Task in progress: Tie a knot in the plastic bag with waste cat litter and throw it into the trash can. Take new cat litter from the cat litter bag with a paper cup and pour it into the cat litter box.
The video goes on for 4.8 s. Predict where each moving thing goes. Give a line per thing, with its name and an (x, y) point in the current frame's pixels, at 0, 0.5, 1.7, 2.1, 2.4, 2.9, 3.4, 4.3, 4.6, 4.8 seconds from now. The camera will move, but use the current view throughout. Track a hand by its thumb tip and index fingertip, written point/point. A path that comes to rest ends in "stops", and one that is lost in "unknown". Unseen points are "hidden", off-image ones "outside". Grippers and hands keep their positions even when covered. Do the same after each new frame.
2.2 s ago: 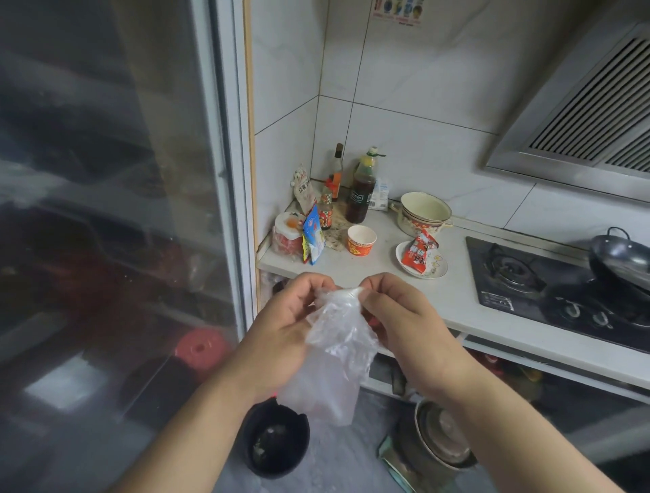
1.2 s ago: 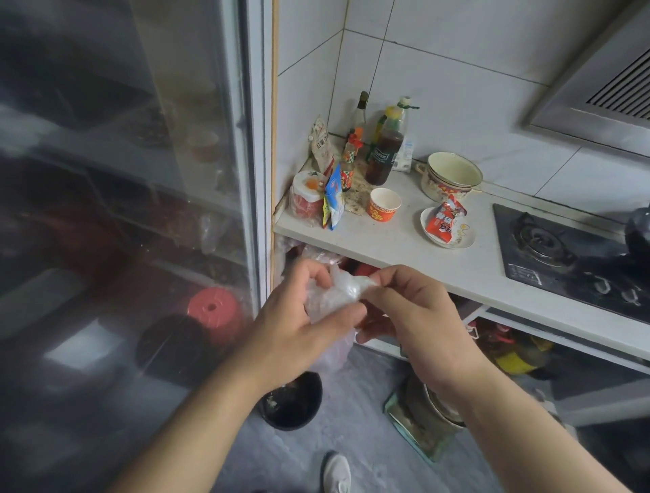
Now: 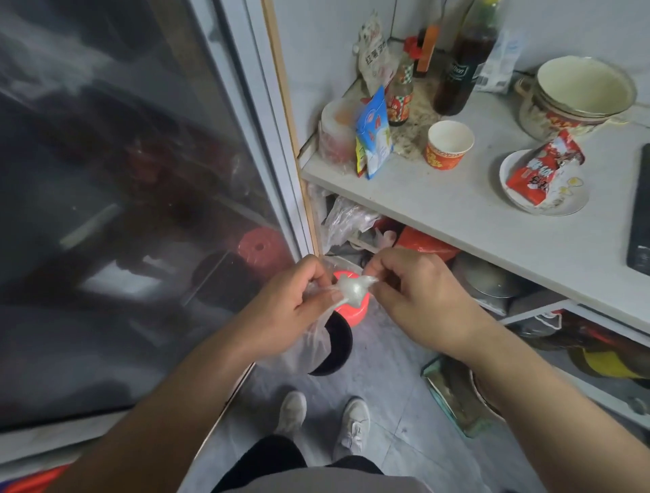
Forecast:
translucent plastic bag of waste litter: (313, 333) (293, 322) (315, 343) (317, 349) (313, 354) (323, 349) (323, 349) (323, 349) (323, 349) hidden
left hand: (341, 291)/(327, 292) (299, 288)/(287, 290) (315, 357)/(320, 343) (312, 366)/(318, 359) (311, 375)/(318, 365) (303, 381)/(310, 379) (294, 387)/(306, 361) outside outside outside
right hand: (378, 282)/(370, 285) (328, 284)/(322, 293) (325, 349)/(321, 351) (319, 357)/(317, 361) (318, 366)/(314, 367) (309, 378)/(309, 374) (308, 382)/(313, 369) outside outside outside

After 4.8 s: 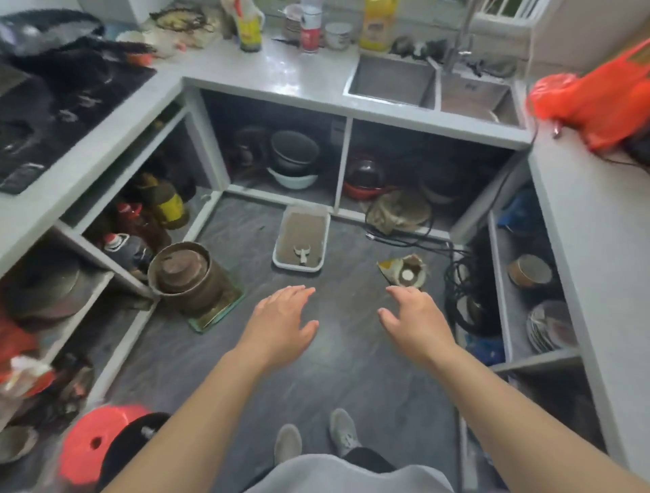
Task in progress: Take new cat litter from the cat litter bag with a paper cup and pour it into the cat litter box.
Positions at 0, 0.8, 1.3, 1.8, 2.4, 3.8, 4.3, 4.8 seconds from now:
left hand: (317, 317)/(311, 283) (419, 271)/(414, 251) (421, 223)/(419, 212) (434, 217)/(432, 212) (413, 245)/(413, 246) (403, 268)/(406, 262) stops
right hand: (382, 306)/(389, 286) (474, 285)/(476, 279) (467, 244)/(468, 247) (463, 234)/(463, 238) (430, 251)/(427, 255) unknown

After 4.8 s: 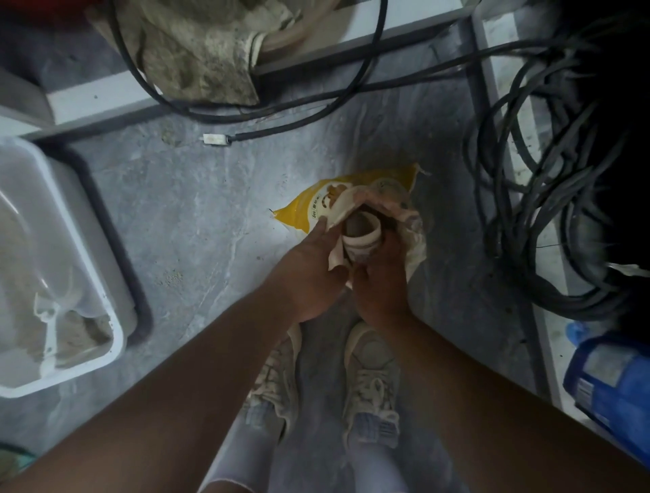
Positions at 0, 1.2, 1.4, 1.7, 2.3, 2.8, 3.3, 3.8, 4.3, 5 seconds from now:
white paper cup: (362, 235) (376, 259) (369, 247) (360, 238) (363, 234) (384, 261) (399, 275) (360, 401) outside outside
left hand: (343, 264)/(343, 211) (374, 292)/(357, 235) (358, 281)/(341, 223) (353, 285)/(343, 228) (351, 287)/(340, 225) (375, 296)/(357, 231) (386, 340)/(397, 257) outside/(312, 389) outside outside
right hand: (364, 258)/(372, 233) (361, 282)/(392, 252) (355, 268)/(387, 233) (347, 256)/(360, 233) (340, 251)/(382, 229) (366, 292)/(403, 258) (374, 318)/(418, 263) outside/(365, 375) outside outside

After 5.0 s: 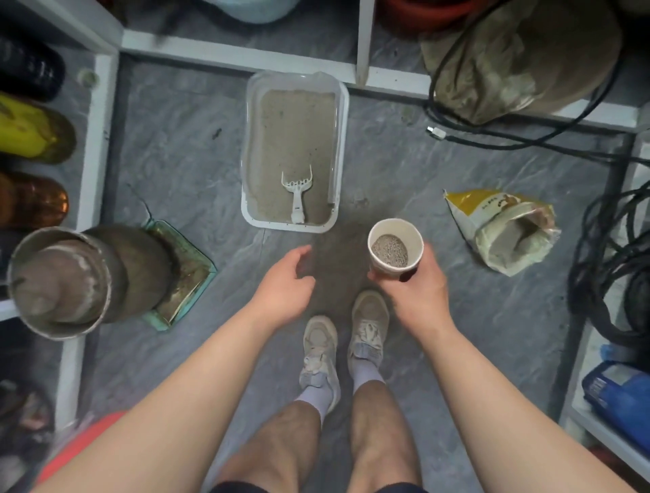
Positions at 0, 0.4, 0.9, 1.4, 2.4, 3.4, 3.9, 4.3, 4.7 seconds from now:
white paper cup: (394, 248) (354, 225) (327, 209) (326, 213) (329, 221) (304, 204) (292, 191) (289, 202) (294, 199)
white slotted litter scoop: (297, 192) (297, 192) (297, 192) (293, 185) (262, 194) (256, 203) stops
left hand: (307, 279)/(308, 244) (288, 236)/(287, 217) (299, 210)/(289, 206) (300, 206)/(294, 211) (260, 208)/(255, 207) (243, 209)/(240, 202) (241, 202)/(234, 204) (244, 206)/(235, 214) (247, 206)/(236, 211)
right hand: (371, 273)/(395, 243) (337, 248)/(355, 217) (313, 224)/(330, 201) (313, 229)/(329, 206) (316, 242)/(331, 217) (288, 221)/(311, 203) (282, 209)/(301, 190) (280, 215)/(298, 199) (286, 212)/(302, 196)

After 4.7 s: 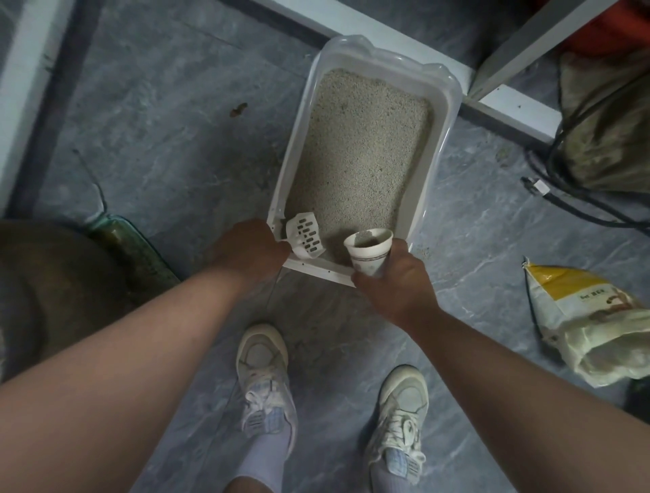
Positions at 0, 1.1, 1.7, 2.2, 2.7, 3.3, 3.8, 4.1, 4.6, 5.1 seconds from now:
white paper cup: (369, 251) (409, 215) (413, 209) (416, 207) (418, 211) (419, 210) (420, 207) (414, 207) (414, 199) (420, 203)
left hand: (287, 243)/(267, 249) (282, 238)/(266, 248) (276, 239)/(264, 248) (275, 236)/(264, 244) stops
right hand: (355, 271)/(380, 247) (386, 227)/(423, 219) (390, 218)/(427, 216) (393, 219)/(430, 213) (392, 223)/(431, 219) (391, 223)/(431, 219) (393, 220)/(433, 213) (389, 217)/(428, 215) (391, 206)/(430, 206) (396, 214)/(436, 211)

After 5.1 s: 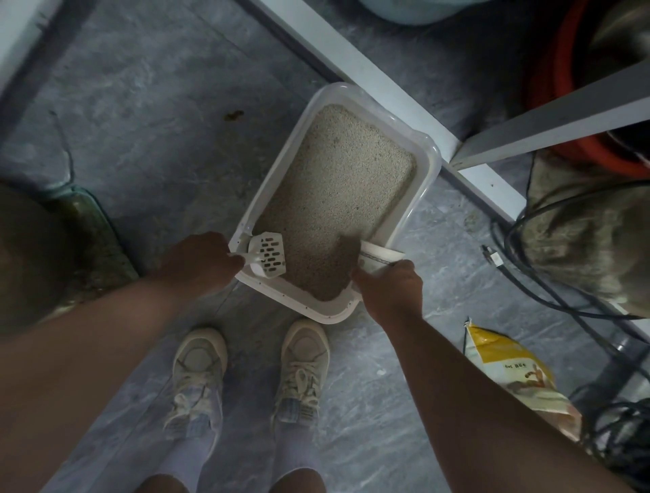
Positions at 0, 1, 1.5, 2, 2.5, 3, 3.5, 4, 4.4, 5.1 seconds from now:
white paper cup: (378, 258) (388, 253) (375, 266) (379, 266) (357, 267) (339, 308) (330, 319) (308, 320) (278, 303) (251, 291)
white slotted litter scoop: (262, 255) (263, 257) (263, 256) (262, 257) (262, 256) (260, 257) (260, 258) (269, 251) (286, 225) (280, 217)
left hand: (238, 252)/(224, 255) (240, 254)/(226, 257) (239, 255)/(224, 258) (240, 253)/(224, 256) (239, 257)/(224, 258) (239, 256)/(221, 257) (237, 258)/(221, 255) (248, 251)/(231, 256) (257, 228)/(243, 241) (251, 220)/(238, 232)
right hand: (353, 265)/(391, 269) (363, 260)/(399, 262) (351, 274)/(389, 271) (357, 272)/(393, 269) (338, 282)/(373, 270) (319, 322)/(353, 309) (310, 334)/(342, 320) (288, 329)/(321, 314) (255, 311)/(289, 299) (232, 299)/(267, 287)

